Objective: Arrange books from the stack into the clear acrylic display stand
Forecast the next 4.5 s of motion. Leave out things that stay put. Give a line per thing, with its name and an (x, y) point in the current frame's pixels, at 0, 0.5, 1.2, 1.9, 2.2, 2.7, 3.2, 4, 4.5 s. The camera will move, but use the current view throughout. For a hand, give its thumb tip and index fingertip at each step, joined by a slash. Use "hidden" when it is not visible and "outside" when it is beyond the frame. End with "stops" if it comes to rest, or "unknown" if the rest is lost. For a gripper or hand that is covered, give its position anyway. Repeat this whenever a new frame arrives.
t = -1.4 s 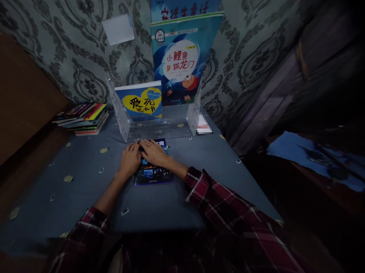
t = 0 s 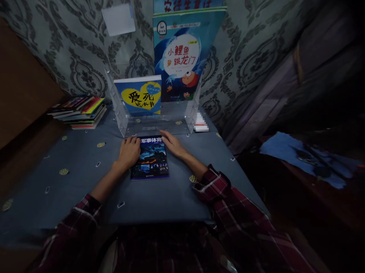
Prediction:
left hand: (139, 146)/(142, 143) (153, 142)/(161, 137) (153, 143)/(161, 137) (156, 144)/(163, 141) (156, 145)/(164, 143) (153, 153)/(164, 149) (155, 160)/(166, 159) (165, 177)/(167, 157) (164, 176)/(168, 160)
right hand: (161, 137)/(157, 131) (163, 133)/(158, 128) (166, 147)/(160, 141) (166, 150)/(158, 145) (166, 150)/(159, 146) (168, 149)/(161, 140) (168, 149)/(160, 142) (168, 149)/(159, 144) (171, 158)/(161, 152)

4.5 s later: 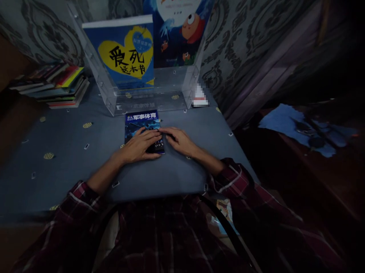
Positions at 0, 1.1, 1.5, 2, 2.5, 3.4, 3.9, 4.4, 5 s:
left hand: (159, 155)/(163, 138) (154, 163)/(164, 151) (152, 167)/(160, 154) (135, 171)/(142, 158) (133, 170)/(137, 159) (133, 168)/(135, 158) (132, 168)/(135, 158) (132, 168)/(135, 158) (127, 146)/(131, 146)
right hand: (166, 136)/(155, 130) (171, 159)/(158, 153) (171, 158)/(159, 154) (168, 161)/(157, 156) (145, 169)/(137, 161) (162, 168)/(155, 153) (160, 168)/(155, 153) (160, 167)/(156, 153) (159, 156)/(156, 153)

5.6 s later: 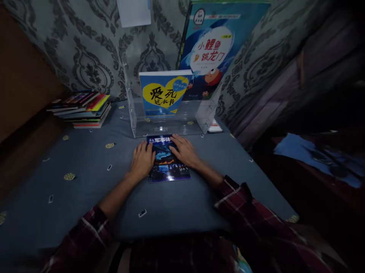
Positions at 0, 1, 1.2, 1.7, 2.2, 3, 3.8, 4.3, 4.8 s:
dark blue military encyclopedia book: (166, 158) (166, 158) (166, 158) (164, 158) (167, 156) (169, 155) (187, 156) (187, 145) (182, 144)
left hand: (153, 152)/(151, 143) (151, 153)/(150, 145) (151, 153)/(150, 145) (151, 149)/(147, 142) (154, 151)/(153, 146) (153, 150)/(153, 146) (168, 152)/(167, 145) (167, 147)/(165, 142) (164, 148)/(164, 143)
right hand: (170, 147)/(168, 138) (170, 168)/(168, 152) (170, 168)/(169, 152) (172, 168)/(169, 152) (175, 166)/(172, 148) (183, 154)/(177, 143) (199, 137)/(191, 122) (205, 133)/(187, 127) (199, 138)/(187, 127)

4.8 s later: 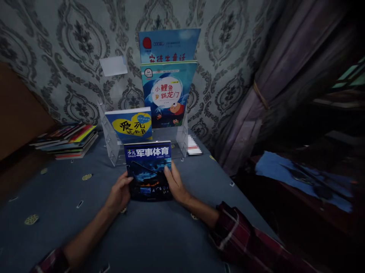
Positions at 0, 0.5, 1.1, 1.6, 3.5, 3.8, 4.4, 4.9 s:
dark blue military encyclopedia book: (149, 172) (148, 171) (155, 161) (166, 151) (167, 125) (176, 113) (175, 119) (170, 121)
blue book with yellow heart: (132, 126) (132, 126) (132, 126) (129, 126) (121, 127) stops
left hand: (134, 177)/(137, 171) (133, 175)/(135, 170) (124, 148)/(124, 147) (117, 122)/(116, 126) (147, 125)/(149, 124) (152, 114)/(154, 113) (158, 115)/(157, 119) (155, 122)/(155, 122)
right hand: (165, 165)/(158, 154) (163, 163)/(154, 163) (171, 159)/(165, 160) (181, 152)/(179, 156) (187, 123)/(177, 124) (194, 115)/(182, 106) (188, 117)/(181, 114) (191, 118)/(189, 111)

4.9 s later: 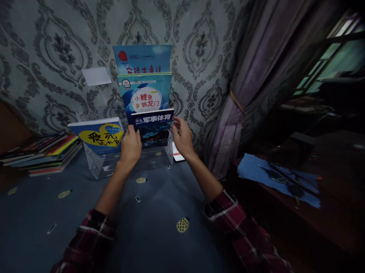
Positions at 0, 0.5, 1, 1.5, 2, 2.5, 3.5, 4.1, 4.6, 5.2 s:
black book with pink edge: (34, 145) (34, 145) (34, 145) (34, 145) (34, 145) (34, 145) (34, 145) (28, 149) (34, 148) (34, 163)
left hand: (137, 131)/(137, 130) (138, 135)/(134, 122) (139, 139)/(134, 122) (140, 138)/(137, 121) (144, 137)/(139, 121) (145, 136)/(142, 118) (134, 126)/(135, 110) (54, 146)/(39, 140) (45, 151)/(45, 150) (45, 183)/(46, 173)
right hand: (172, 126)/(170, 119) (170, 129)/(164, 124) (166, 132)/(160, 126) (168, 130)/(163, 127) (170, 130)/(164, 125) (173, 127)/(167, 125) (174, 122)/(167, 118) (119, 187)/(118, 190) (114, 215)/(113, 217) (113, 216)/(112, 219)

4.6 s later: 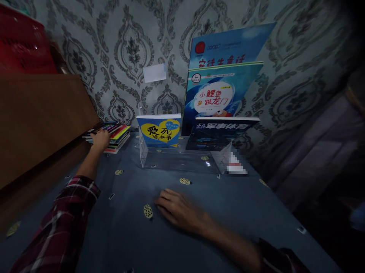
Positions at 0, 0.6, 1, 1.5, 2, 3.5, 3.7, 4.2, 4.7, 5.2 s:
black book with pink edge: (103, 131) (103, 143) (105, 167) (107, 172) (114, 180) (183, 214) (194, 218) (197, 221) (202, 222) (202, 222)
left hand: (109, 135)/(108, 134) (108, 160)/(108, 153) (110, 179)/(110, 177) (107, 159)/(104, 157) (111, 166)/(109, 163) (155, 187)/(158, 186) (162, 190)/(164, 189) (165, 195)/(165, 194) (177, 206)/(183, 198) (173, 211)/(181, 203)
right hand: (158, 207)/(157, 209) (158, 208)/(156, 210) (158, 207)/(155, 210) (157, 206)/(155, 208) (157, 205)/(155, 207) (200, 190)/(195, 186) (200, 192)/(195, 190) (199, 194)/(191, 191) (182, 215)/(175, 198) (205, 208)/(196, 190)

